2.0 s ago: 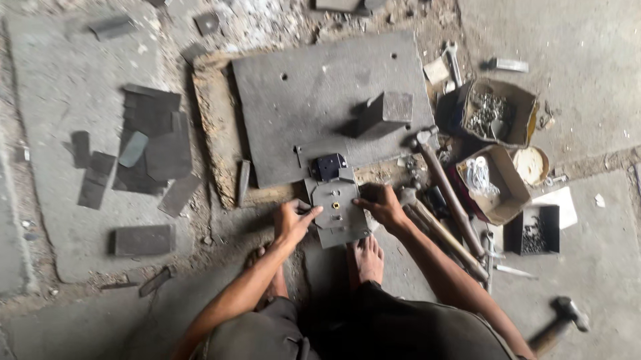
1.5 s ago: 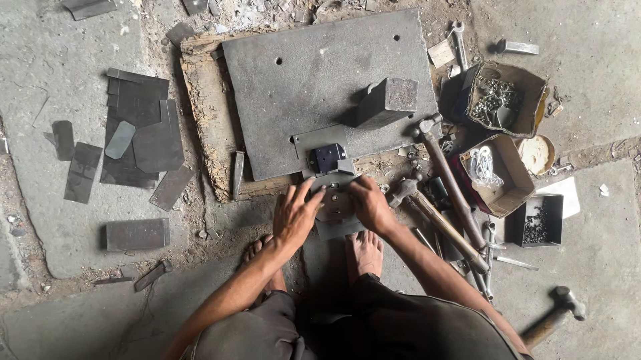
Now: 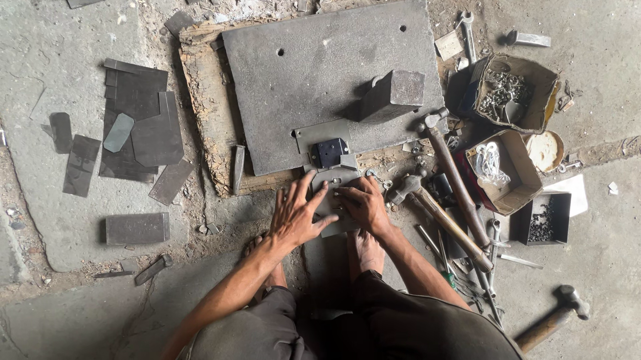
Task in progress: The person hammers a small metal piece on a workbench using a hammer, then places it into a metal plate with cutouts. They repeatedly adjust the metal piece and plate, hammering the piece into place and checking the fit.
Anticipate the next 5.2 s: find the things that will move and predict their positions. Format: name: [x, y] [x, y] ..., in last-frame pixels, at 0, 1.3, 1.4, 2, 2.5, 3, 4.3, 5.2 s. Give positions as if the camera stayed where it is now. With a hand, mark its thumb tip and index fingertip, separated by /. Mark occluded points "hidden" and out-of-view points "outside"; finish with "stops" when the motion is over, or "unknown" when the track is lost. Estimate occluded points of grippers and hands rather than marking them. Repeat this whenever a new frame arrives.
metal lock plate with cutouts: [334, 184] [316, 205] [316, 210] [357, 306] [313, 136] [285, 156] [288, 152] [296, 160]
left hand: [333, 221]/[323, 185] [235, 244]/[201, 253] [226, 260]/[191, 268] outside [205, 202]/[164, 199] [244, 172]/[229, 182] [265, 165]/[258, 174] [276, 171]/[270, 182]
right hand: [341, 200]/[339, 189] [399, 185]/[424, 210] [408, 187]/[437, 217] [490, 282]/[520, 278] [419, 110]/[466, 156] [339, 144]/[355, 156] [318, 161]/[325, 152] [321, 161]/[323, 149]

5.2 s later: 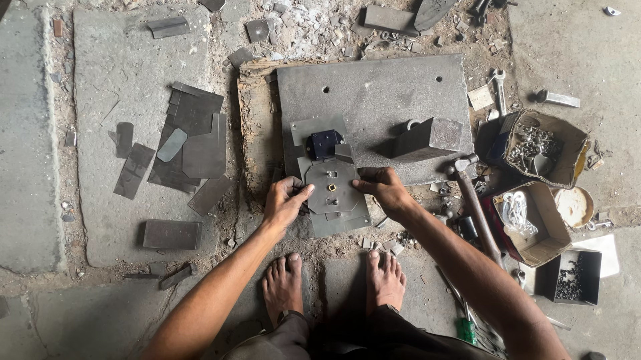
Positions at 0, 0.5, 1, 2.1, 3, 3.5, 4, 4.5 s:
metal lock plate with cutouts: [330, 180] [354, 209] [357, 210] [355, 209] [360, 222] [356, 183] [351, 174] [352, 194]
left hand: [312, 188]/[305, 197] [339, 219]/[332, 224] [348, 228]/[349, 213] [353, 253]/[350, 217] [333, 212]/[322, 213] [316, 198]/[297, 206] [313, 189]/[295, 195] [326, 183]/[309, 180]
right hand: [354, 183]/[355, 173] [376, 216]/[377, 203] [380, 224]/[378, 215] [364, 232]/[363, 219] [386, 213]/[388, 207] [395, 181]/[408, 186] [389, 170]/[403, 176] [388, 173]/[397, 160]

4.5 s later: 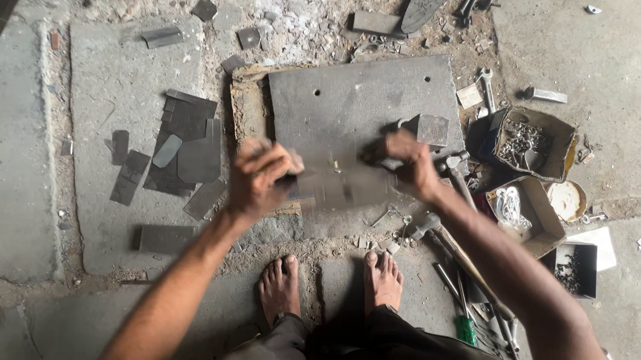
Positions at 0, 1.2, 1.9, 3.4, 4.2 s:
metal lock plate with cutouts: [340, 180] [348, 210] stops
left hand: [313, 169]/[297, 167] [347, 248]/[343, 218] stops
right hand: [375, 159]/[384, 145] [363, 236]/[357, 220] [356, 229]/[356, 219] stops

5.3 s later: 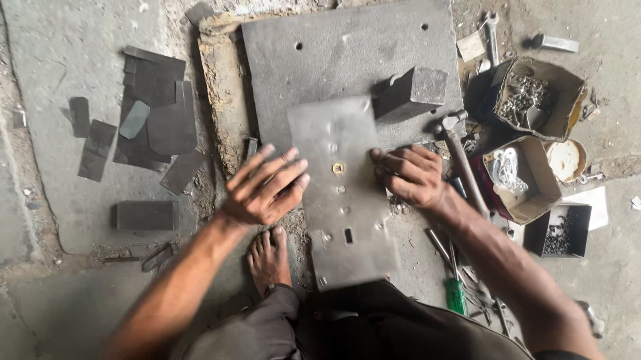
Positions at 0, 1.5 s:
left hand: [303, 181]/[300, 181] [319, 195]/[310, 200]
right hand: [377, 167]/[387, 173] [364, 193]/[368, 186]

